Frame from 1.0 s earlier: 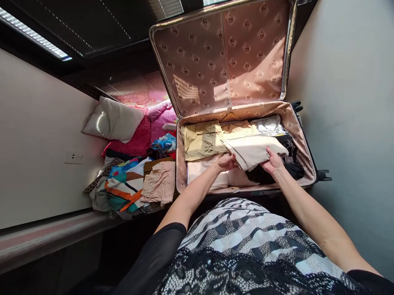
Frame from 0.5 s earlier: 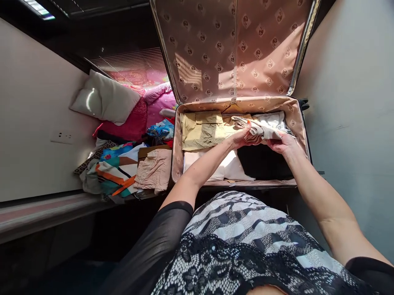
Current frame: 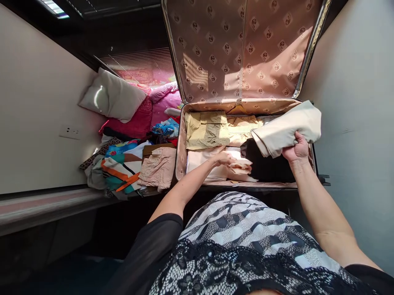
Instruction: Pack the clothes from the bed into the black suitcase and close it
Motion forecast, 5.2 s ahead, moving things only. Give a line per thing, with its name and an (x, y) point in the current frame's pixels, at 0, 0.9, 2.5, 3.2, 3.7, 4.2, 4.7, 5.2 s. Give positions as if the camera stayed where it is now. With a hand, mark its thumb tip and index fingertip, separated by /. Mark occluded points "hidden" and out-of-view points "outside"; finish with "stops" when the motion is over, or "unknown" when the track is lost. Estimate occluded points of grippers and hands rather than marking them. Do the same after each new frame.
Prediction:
cream folded garment: (287, 129) (252, 127) stops
small peach garment: hidden (232, 165) (229, 160) (156, 157) hidden hidden hidden hidden
dusty pink shorts: (158, 168) (158, 168) (158, 168) (155, 174) (148, 169) (140, 167) (126, 183) (221, 149)
right hand: (292, 131)/(295, 124) (251, 136)/(256, 135) (230, 161)/(230, 158) (155, 170)/(160, 168) unknown

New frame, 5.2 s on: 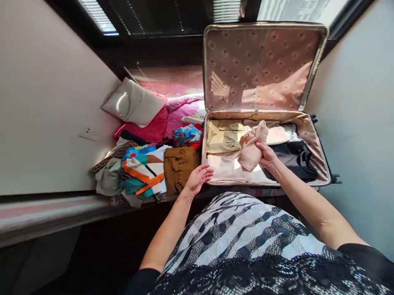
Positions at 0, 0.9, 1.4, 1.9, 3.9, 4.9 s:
dusty pink shorts: (253, 147) (287, 130) (286, 130) (285, 131) (290, 133) (290, 133)
bright blue patterned garment: (186, 134) (186, 134) (186, 134) (186, 134) hidden (220, 155)
left hand: (210, 168)/(209, 167) (232, 174)/(233, 172) (233, 174)/(231, 172) (235, 172)/(232, 171) unknown
right hand: (252, 144)/(252, 141) (285, 129)/(286, 124) unknown

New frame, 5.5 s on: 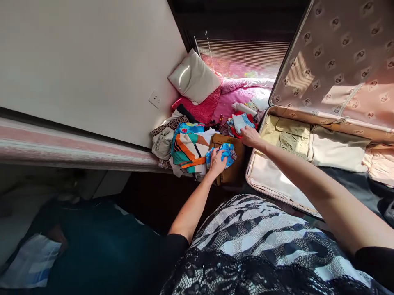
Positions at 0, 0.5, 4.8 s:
red garment: (247, 125) (235, 131) (294, 186)
small white printed garment: (241, 123) (238, 123) (271, 167)
left hand: (224, 158)/(226, 152) (214, 166)/(214, 165) (264, 164)/(266, 153)
right hand: (242, 137)/(241, 134) (235, 125)/(238, 125) (280, 175)/(276, 167)

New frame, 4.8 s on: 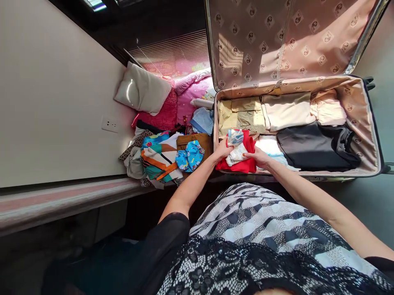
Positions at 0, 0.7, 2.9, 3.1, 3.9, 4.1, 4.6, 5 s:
red garment: (238, 160) (237, 154) (242, 150) stops
small white printed garment: (236, 147) (227, 150) (233, 150) (233, 150) (233, 150) (233, 150) (232, 145) (238, 140)
light blue folded garment: (203, 120) (203, 120) hidden (243, 148) (264, 150) stops
left hand: (232, 146)/(231, 136) (240, 172)/(235, 150) unknown
right hand: (242, 152)/(241, 145) (232, 149)/(224, 141) (243, 129)/(236, 133) (260, 129)/(247, 137) (270, 154)/(272, 141) (269, 158)/(269, 146) (260, 166)/(254, 157) (252, 159)/(250, 146)

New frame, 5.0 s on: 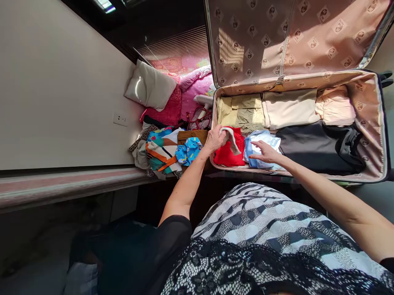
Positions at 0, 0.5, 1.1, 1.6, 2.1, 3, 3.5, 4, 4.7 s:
small white printed garment: (230, 138) (233, 135) (233, 145) (230, 147) (232, 147) (235, 152) (231, 149) stops
left hand: (226, 133)/(224, 135) (221, 134)/(220, 135) (238, 160)/(239, 158) (221, 162)/(220, 149) (233, 150)/(232, 137) (240, 165)/(237, 151) (235, 164)/(236, 149) unknown
right hand: (248, 157)/(247, 144) (247, 130)/(245, 130) (243, 132)/(242, 135) (231, 134)/(228, 126) (240, 163)/(239, 162) (231, 146)/(227, 142) (247, 159)/(240, 149) (252, 160)/(246, 149) (254, 149)/(253, 140)

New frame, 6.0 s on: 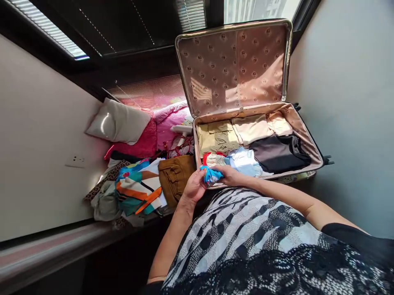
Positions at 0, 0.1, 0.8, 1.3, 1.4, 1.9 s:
bright blue patterned garment: (211, 175) (216, 176) (257, 147) (246, 148) stops
left hand: (208, 169)/(208, 170) (211, 171)/(211, 172) (182, 178)/(181, 182) (178, 181)/(176, 185) (176, 181)/(175, 185) (176, 158)/(175, 160)
right hand: (214, 184)/(207, 173) (220, 180)/(216, 177) (257, 150)/(259, 152) (244, 153)/(255, 142) (245, 155)/(255, 146) (246, 166)/(250, 163)

